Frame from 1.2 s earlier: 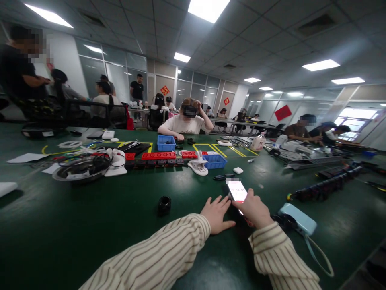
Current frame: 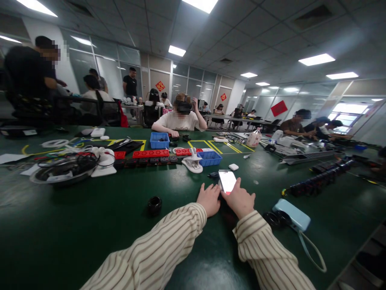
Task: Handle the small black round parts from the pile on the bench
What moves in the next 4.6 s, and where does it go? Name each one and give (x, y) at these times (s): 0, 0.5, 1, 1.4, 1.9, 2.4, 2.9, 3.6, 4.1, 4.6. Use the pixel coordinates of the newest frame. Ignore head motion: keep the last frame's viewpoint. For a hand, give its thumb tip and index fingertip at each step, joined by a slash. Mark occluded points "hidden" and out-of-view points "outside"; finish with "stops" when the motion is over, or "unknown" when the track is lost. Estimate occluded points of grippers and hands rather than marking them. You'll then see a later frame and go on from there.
small black round part: (154, 205) (154, 205) (154, 205) (153, 204) (125, 240) (126, 239) (120, 241) (129, 239) stops
left hand: (220, 200)/(221, 187) (223, 203)/(224, 192) (221, 229)/(223, 213) (125, 252)/(126, 240) (121, 254)/(131, 237) (132, 261)/(132, 228) (125, 254)/(138, 233) (131, 257)/(135, 233) (132, 253)/(135, 236) (134, 256)/(140, 234)
right hand: (223, 189)/(241, 178) (225, 192)/(245, 180) (207, 190)/(220, 171) (144, 210)/(150, 196) (115, 255)/(117, 230) (103, 266)/(120, 223) (123, 258)/(111, 249) (112, 257)/(125, 232) unknown

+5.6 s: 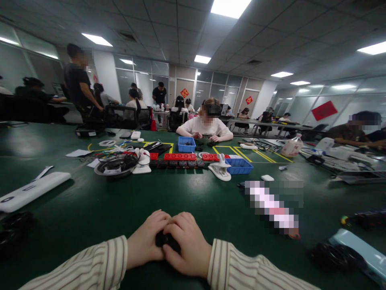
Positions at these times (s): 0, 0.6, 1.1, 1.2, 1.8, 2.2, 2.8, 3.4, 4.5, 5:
small black round part: (166, 240) (170, 240) (162, 242) (167, 247) (162, 245) (169, 250) (161, 251) (169, 249) (168, 250) (169, 253)
left hand: (167, 250)/(174, 236) (174, 255)/(174, 232) (171, 260)/(179, 234) (172, 263)/(179, 226) (165, 258)/(175, 245) (173, 266)/(179, 227) (164, 261)/(179, 243) (172, 260)/(174, 236) (166, 262)/(174, 245) (174, 275)/(179, 230)
right hand: (167, 249)/(165, 238) (159, 251)/(169, 229) (169, 264)/(160, 253) (164, 265)/(160, 240) (170, 264)/(163, 259) (159, 273)/(162, 237) (166, 268)/(162, 260) (154, 271)/(167, 235) (169, 264)/(165, 248) (162, 278)/(163, 241)

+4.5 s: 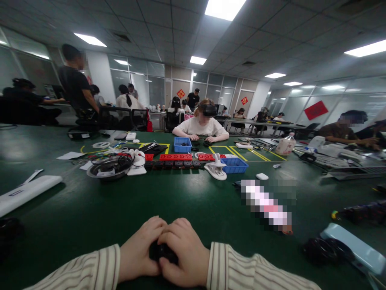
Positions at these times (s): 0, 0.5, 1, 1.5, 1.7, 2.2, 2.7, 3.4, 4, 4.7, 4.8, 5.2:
small black round part: (162, 251) (163, 254) (154, 253) (163, 253) (162, 255) (162, 256) (161, 256) (159, 250) (152, 243) (160, 242) (160, 241) (150, 245)
left hand: (160, 263)/(169, 246) (168, 276)/(174, 230) (160, 275)/(169, 254) (167, 284)/(173, 234) (168, 277)/(168, 248) (162, 287)/(178, 243) (161, 274)/(172, 250) (160, 269)/(172, 228) (159, 260)/(168, 238) (163, 266)/(167, 234) (159, 260)/(167, 236) (159, 268)/(170, 230)
right hand: (162, 265)/(159, 249) (154, 279)/(156, 242) (162, 282)/(155, 275) (152, 286)/(159, 237) (148, 280)/(162, 246) outside/(145, 274) (149, 274)/(158, 247) (150, 276)/(151, 236) (158, 261)/(148, 256) (146, 257)/(160, 233) (151, 253)/(157, 234) (156, 269)/(144, 267)

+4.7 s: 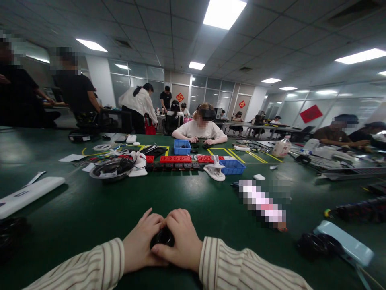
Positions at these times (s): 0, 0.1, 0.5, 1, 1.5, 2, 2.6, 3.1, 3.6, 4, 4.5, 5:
small black round part: (162, 238) (162, 238) (154, 241) (161, 240) (154, 244) (160, 241) (160, 245) (159, 247) (159, 250) (160, 243) (158, 253) (160, 246)
left hand: (165, 262)/(168, 232) (162, 256)/(169, 233) (162, 263)/(172, 227) (164, 260)/(166, 233) (160, 263)/(173, 233) (162, 262)/(167, 235) (165, 264)/(171, 227) (158, 261)/(169, 243) (162, 266)/(173, 225) (161, 259)/(168, 237) (162, 268)/(173, 227) (160, 257)/(170, 239)
right hand: (150, 251)/(163, 230) (154, 248)/(160, 230) (160, 262)/(149, 260) (149, 256)/(162, 232) (162, 264)/(152, 258) (153, 251)/(158, 236) (153, 265)/(153, 235) (162, 255)/(156, 246) (147, 276)/(151, 237) (153, 254)/(161, 236) (155, 272)/(149, 247) (156, 255)/(158, 238)

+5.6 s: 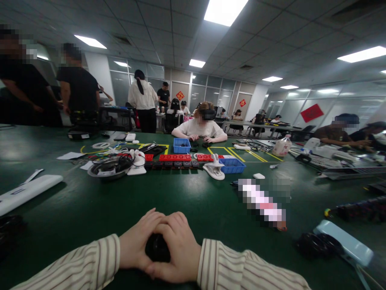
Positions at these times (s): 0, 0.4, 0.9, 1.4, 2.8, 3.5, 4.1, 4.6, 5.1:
small black round part: (157, 248) (159, 244) (153, 251) (159, 245) (152, 242) (161, 239) (160, 246) (161, 244) (159, 250)
left hand: (159, 269)/(171, 224) (159, 258)/(165, 238) (157, 267)/(174, 230) (161, 262)/(167, 238) (159, 260)/(167, 240) (163, 257)/(166, 236) (164, 266)/(172, 225) (159, 257)/(164, 242) (163, 264)/(172, 231)
right hand: (143, 275)/(152, 235) (151, 255)/(158, 237) (153, 276)/(144, 258) (149, 255)/(157, 237) (161, 262)/(155, 261) (150, 251)/(161, 233) (150, 268)/(153, 234) (156, 252)/(158, 241) (150, 272)/(151, 245)

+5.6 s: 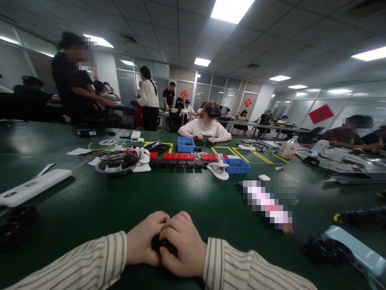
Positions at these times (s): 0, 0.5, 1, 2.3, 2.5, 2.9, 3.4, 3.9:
small black round part: (162, 244) (163, 246) (160, 245) (156, 244) (163, 250) (163, 248) (162, 260) (161, 250)
left hand: (161, 257)/(171, 241) (166, 267)/(176, 227) (161, 261)/(171, 242) (164, 266)/(176, 238) (166, 269)/(178, 230) (163, 263)/(172, 244) (163, 275)/(180, 233) (160, 268)/(172, 244)
right hand: (163, 252)/(161, 244) (153, 264)/(161, 237) (164, 259)/(160, 251) (161, 276)/(155, 271) (153, 272)/(157, 241) (158, 260)/(160, 244) (157, 279)/(151, 255) (157, 265)/(158, 247)

